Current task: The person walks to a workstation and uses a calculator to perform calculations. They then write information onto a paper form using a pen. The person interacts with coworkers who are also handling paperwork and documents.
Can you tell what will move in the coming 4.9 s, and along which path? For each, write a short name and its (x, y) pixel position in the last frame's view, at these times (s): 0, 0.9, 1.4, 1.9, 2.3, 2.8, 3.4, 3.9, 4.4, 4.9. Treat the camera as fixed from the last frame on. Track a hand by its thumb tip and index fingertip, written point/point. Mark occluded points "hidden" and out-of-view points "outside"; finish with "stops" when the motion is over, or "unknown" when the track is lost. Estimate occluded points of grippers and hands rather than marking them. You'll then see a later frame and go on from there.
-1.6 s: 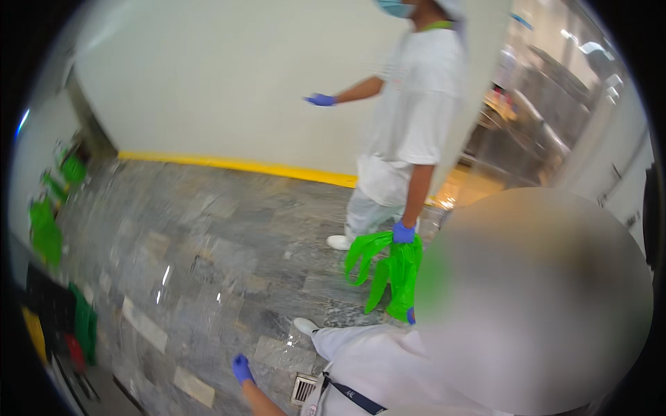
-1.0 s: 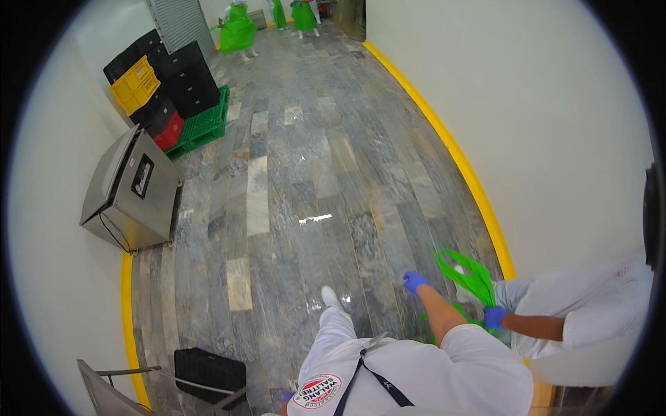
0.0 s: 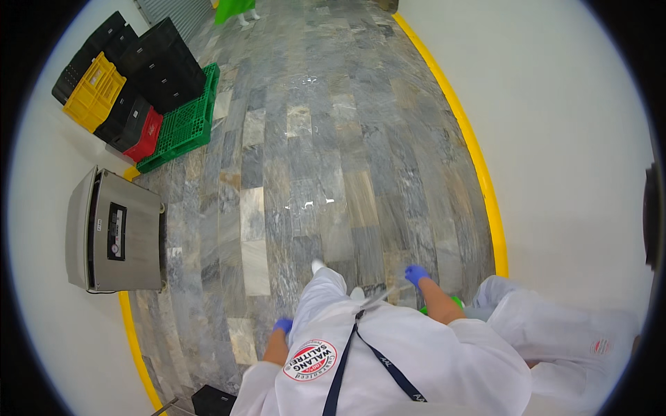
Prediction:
left hand: (294, 322)/(289, 321) (293, 75)/(292, 73) (283, 112)/(282, 118) (295, 15)/(294, 18) (294, 27)/(293, 31) (296, 16)/(294, 19) (304, 3)/(301, 6) outside/(308, 3) outside outside
right hand: (404, 276)/(406, 272) (393, 165)/(396, 169) (355, 58)/(357, 61) (368, 59)/(370, 63) (372, 26)/(375, 27) (358, 23)/(361, 26) (362, 11)/(364, 14) outside outside outside

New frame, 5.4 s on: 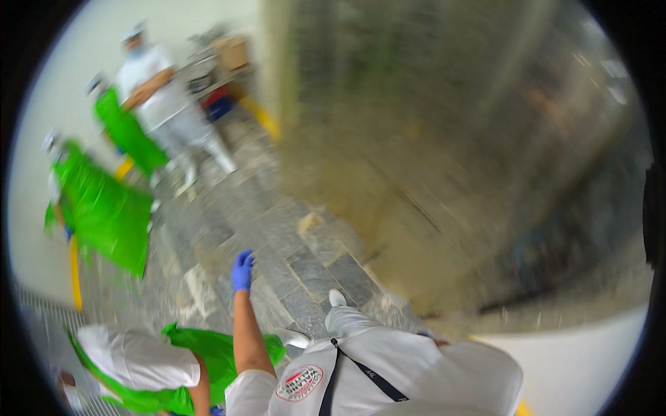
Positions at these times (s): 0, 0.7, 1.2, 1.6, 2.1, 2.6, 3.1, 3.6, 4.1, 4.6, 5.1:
blue pen: hidden hidden hidden hidden (192, 59) (192, 59) (192, 59) (197, 58) (204, 65) (187, 70) (179, 75)
folded white paper slip: hidden hidden hidden hidden (192, 59) (192, 59) (192, 59) (198, 58) (206, 67) (199, 65) (199, 65)
left hand: (246, 263)/(247, 259) (237, 315)/(238, 319) (163, 224)/(167, 229) (162, 248)/(166, 251) (129, 187)/(131, 188) (131, 143)/(131, 146) (156, 98)/(158, 97) (180, 74)/(183, 70) (200, 72)/(206, 65) (204, 69)/(208, 67) (201, 57)/(204, 56)
right hand: (408, 337)/(410, 336) (262, 180)/(266, 183) (247, 189)/(251, 190) (180, 153)/(184, 153) (138, 149)/(139, 148) (151, 113)/(153, 115) (173, 91)/(174, 91) (201, 64)/(200, 62) (204, 73)/(207, 72) (189, 73)/(192, 75) (183, 79)/(186, 80)

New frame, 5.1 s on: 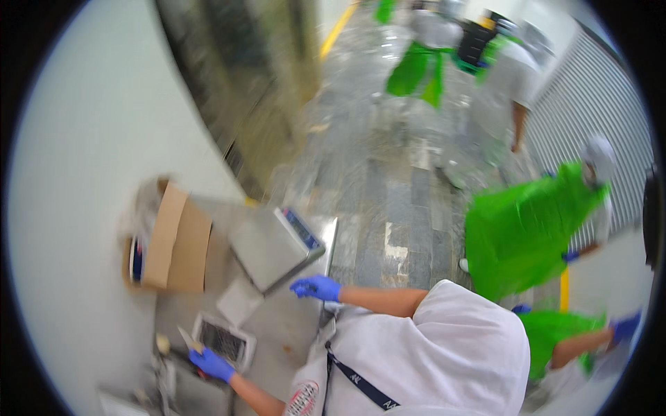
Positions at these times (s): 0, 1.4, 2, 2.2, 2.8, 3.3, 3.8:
blue pen: (305, 288) (241, 327) (231, 329) (223, 333) (229, 314) (235, 299) (233, 303)
small white cardboard box with flip lid: (224, 343) (237, 342) stops
gray calculator: (222, 341) (226, 345) (225, 358) (226, 341) (240, 315) stops
bundle of papers with a round yellow pad: hidden (187, 366) (187, 366) (187, 366) (210, 349) (202, 354) (200, 356)
left hand: (201, 350)/(195, 346) (248, 344)/(226, 351) (242, 360)/(228, 365) (247, 348)/(230, 349) (243, 330)/(237, 341) (250, 334)/(235, 337) (232, 330)/(234, 327)
right hand: (298, 292)/(292, 286) (254, 322)/(238, 325) (234, 326)/(225, 322) (232, 336)/(223, 328) (242, 306)/(237, 298) (243, 302)/(234, 300) (235, 307)/(233, 304)

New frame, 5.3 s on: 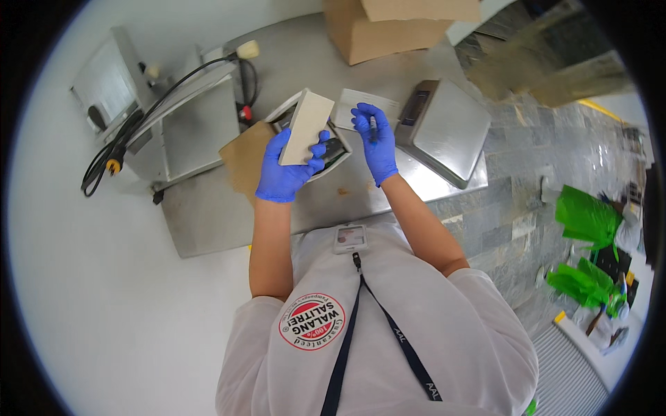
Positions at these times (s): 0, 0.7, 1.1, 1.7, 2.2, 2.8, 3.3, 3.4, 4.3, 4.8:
blue pen: (373, 126) (510, 166) (500, 141) (488, 120) (466, 115) (470, 123) (471, 130) (472, 127) (460, 108) (460, 107)
white paper form marked 04: (307, 128) (451, 137) (448, 128) (445, 117) (442, 110) (452, 109) (452, 109) (452, 109) (446, 109) (446, 110)
left hand: (289, 130)/(320, 121) (439, 137)/(437, 119) (442, 146)/(445, 130) (439, 154)/(445, 132) (439, 155)/(443, 130) (491, 139)/(485, 119) (502, 145)/(497, 131) (498, 147)/(493, 129) (454, 154)/(448, 127) (453, 153)/(448, 126)
right hand: (357, 119)/(357, 108) (507, 144)/(497, 137) (500, 125)/(490, 119) (475, 98)/(471, 100) (446, 101)/(450, 112) (451, 105)/(457, 113) (454, 114)/(456, 118) (457, 107)/(456, 113) (440, 98)/(449, 110) (440, 98)/(450, 111)

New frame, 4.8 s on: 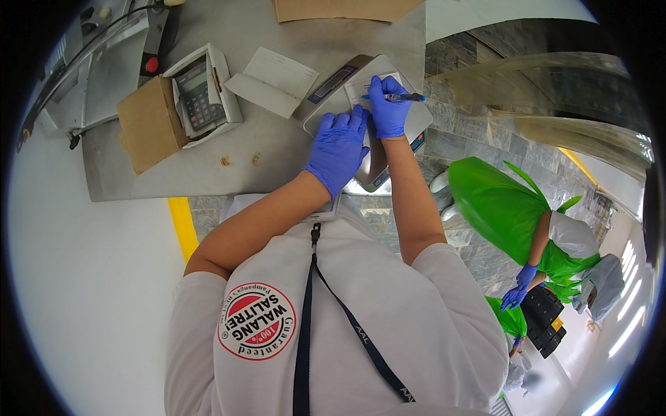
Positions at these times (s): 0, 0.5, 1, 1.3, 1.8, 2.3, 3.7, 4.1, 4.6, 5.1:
right hand: (371, 79)/(378, 98) (372, 78)/(380, 97) (374, 79)/(381, 97) (376, 78)/(383, 98) (375, 78)/(382, 98) (376, 77)/(383, 96) (383, 77)/(386, 95) stops

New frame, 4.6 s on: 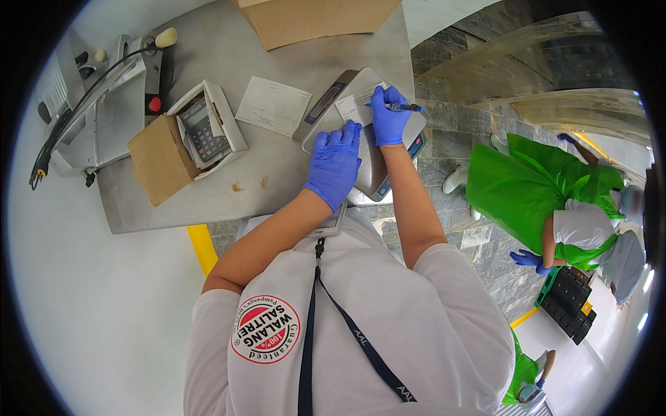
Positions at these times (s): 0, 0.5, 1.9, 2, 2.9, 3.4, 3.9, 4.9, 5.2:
right hand: (375, 88)/(381, 106) (377, 88)/(381, 104) (387, 86)/(393, 106) (386, 87)/(392, 106) (390, 86)/(396, 105) (391, 85)/(396, 105) (370, 96)/(376, 111) (386, 90)/(386, 105) (379, 92)/(380, 105)

